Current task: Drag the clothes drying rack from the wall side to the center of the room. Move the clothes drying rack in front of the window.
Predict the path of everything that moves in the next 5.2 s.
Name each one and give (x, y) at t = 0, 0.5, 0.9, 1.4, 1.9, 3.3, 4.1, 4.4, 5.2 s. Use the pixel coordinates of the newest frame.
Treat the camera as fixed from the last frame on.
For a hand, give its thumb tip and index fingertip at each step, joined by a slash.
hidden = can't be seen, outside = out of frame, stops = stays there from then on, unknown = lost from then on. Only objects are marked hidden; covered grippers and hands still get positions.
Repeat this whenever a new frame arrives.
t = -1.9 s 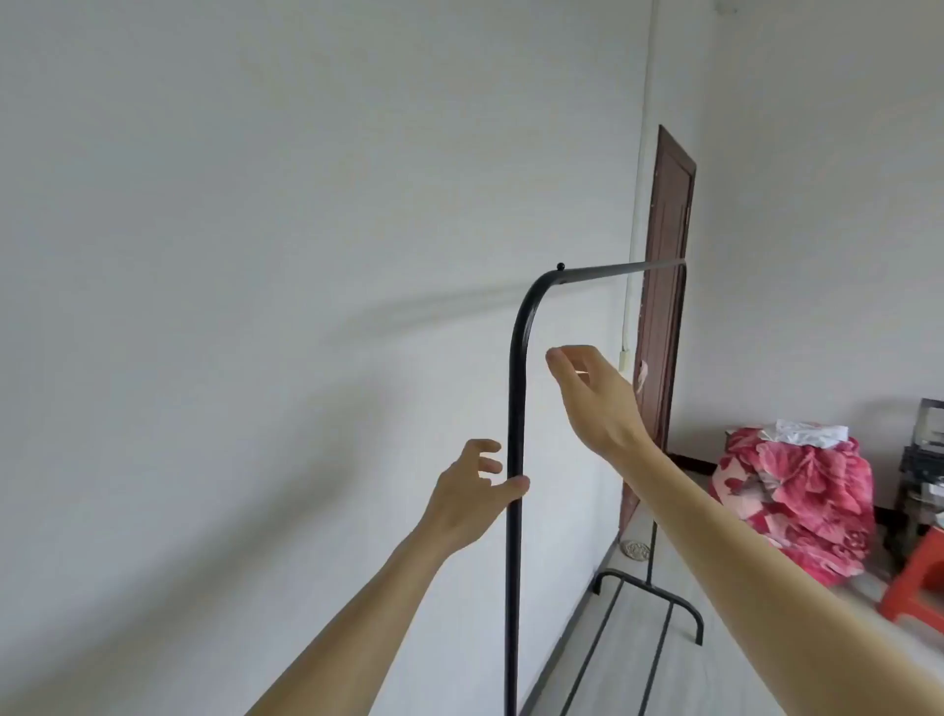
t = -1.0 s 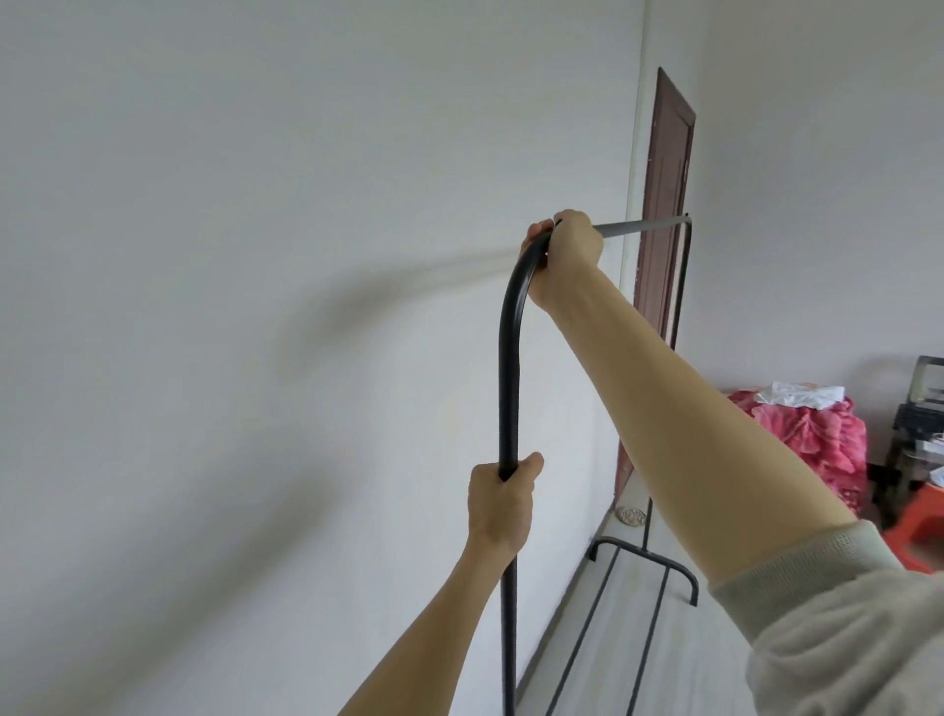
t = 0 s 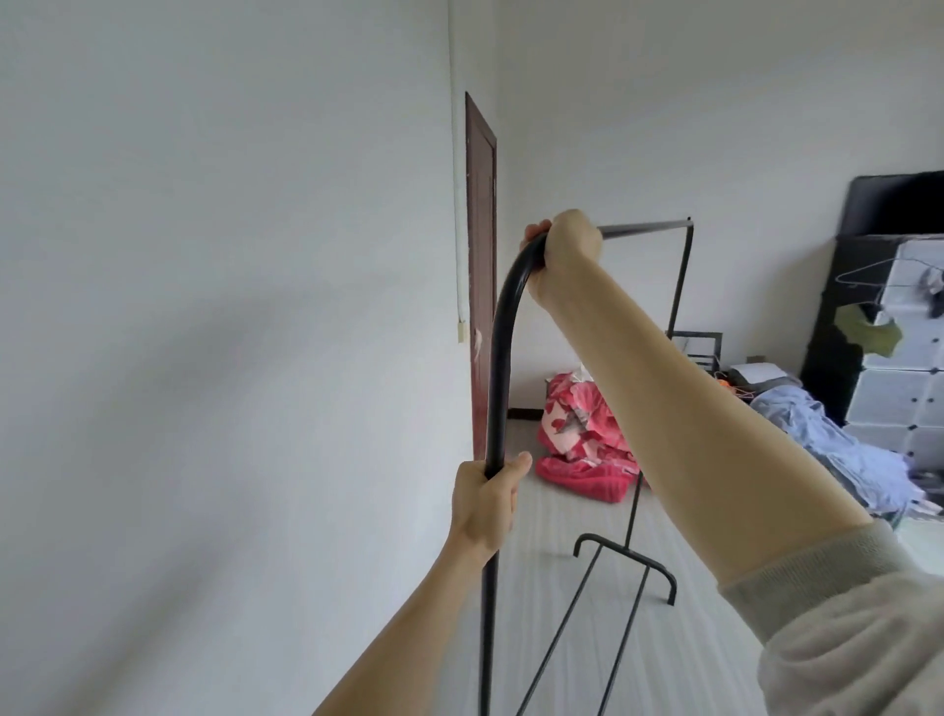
black metal clothes drying rack: (497, 416) (579, 389) (602, 374) (586, 361) (626, 354) (720, 361) (828, 357) (884, 358) outside
left hand: (527, 458)/(497, 503) (603, 431)/(581, 463) (627, 412)/(598, 434) (606, 395)/(576, 411) (643, 389)/(610, 399) (757, 268)/(762, 266) (877, 267)/(894, 224) (940, 267)/outside outside
right hand: (555, 240)/(544, 226) (655, 231)/(646, 218) (679, 231)/(671, 220) (650, 239)/(641, 227) (690, 237)/(682, 227) (699, 402)/(689, 407) (807, 397)/(801, 403) (856, 396)/(845, 408) outside

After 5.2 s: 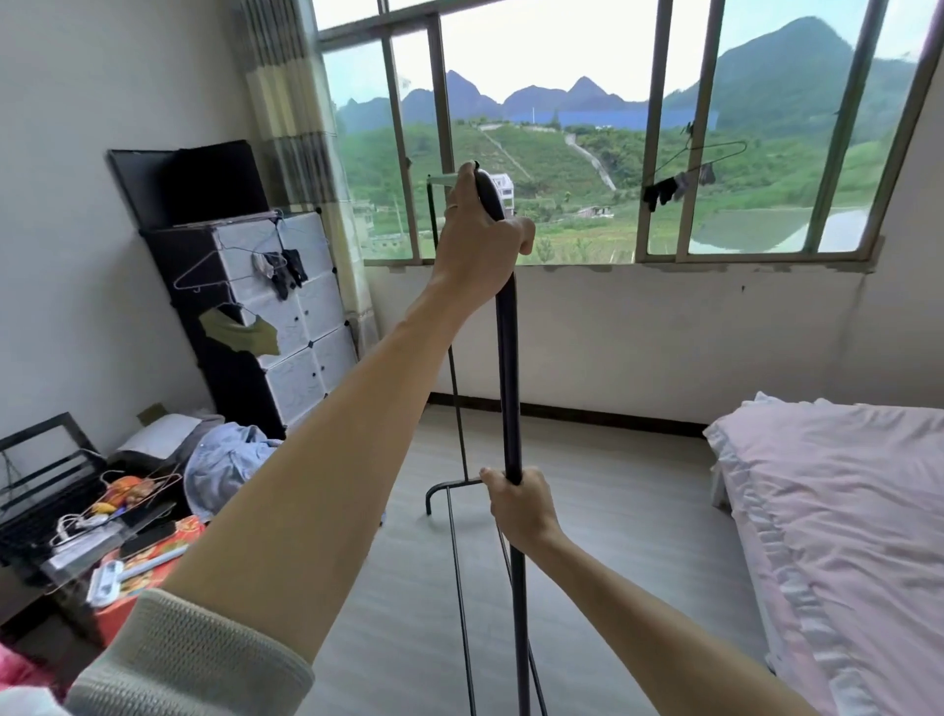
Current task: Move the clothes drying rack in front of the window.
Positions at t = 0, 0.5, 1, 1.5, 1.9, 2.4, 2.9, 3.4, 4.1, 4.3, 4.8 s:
black metal clothes drying rack: (510, 413) (550, 350) (583, 307) (594, 274) (614, 257) (634, 243) (618, 233) (610, 228) (617, 220) (615, 219) (608, 217)
left hand: (525, 234)/(477, 168) (559, 208)/(519, 161) (597, 192)/(555, 158) (604, 184)/(564, 160) (621, 180)/(587, 160) (639, 178)/(621, 157) (624, 176)/(606, 160) (613, 176)/(599, 162) (621, 173)/(607, 160) (617, 173)/(605, 161) (609, 174)/(598, 162)
right hand: (485, 476)/(509, 493) (520, 413)/(540, 418) (556, 364)/(576, 360) (568, 325)/(591, 318) (593, 302)/(613, 296) (614, 282)/(631, 278) (602, 271)/(615, 264) (596, 261)/(607, 257) (604, 249)/(615, 246) (602, 248)/(613, 244) (596, 245)/(605, 241)

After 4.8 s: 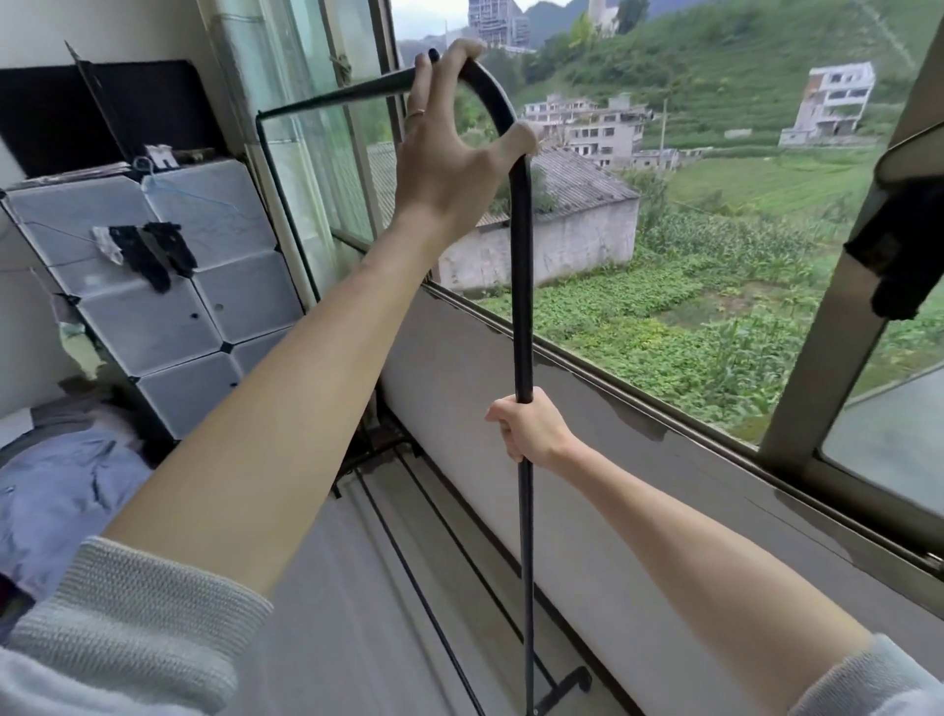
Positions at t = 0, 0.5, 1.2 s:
black metal clothes drying rack: (524, 340) (582, 326) (586, 333)
left hand: (532, 124)/(487, 51) (611, 109)/(545, 38) (609, 126)/(540, 54)
right hand: (492, 418)/(520, 421) (539, 404)/(570, 404) (546, 391)/(576, 422)

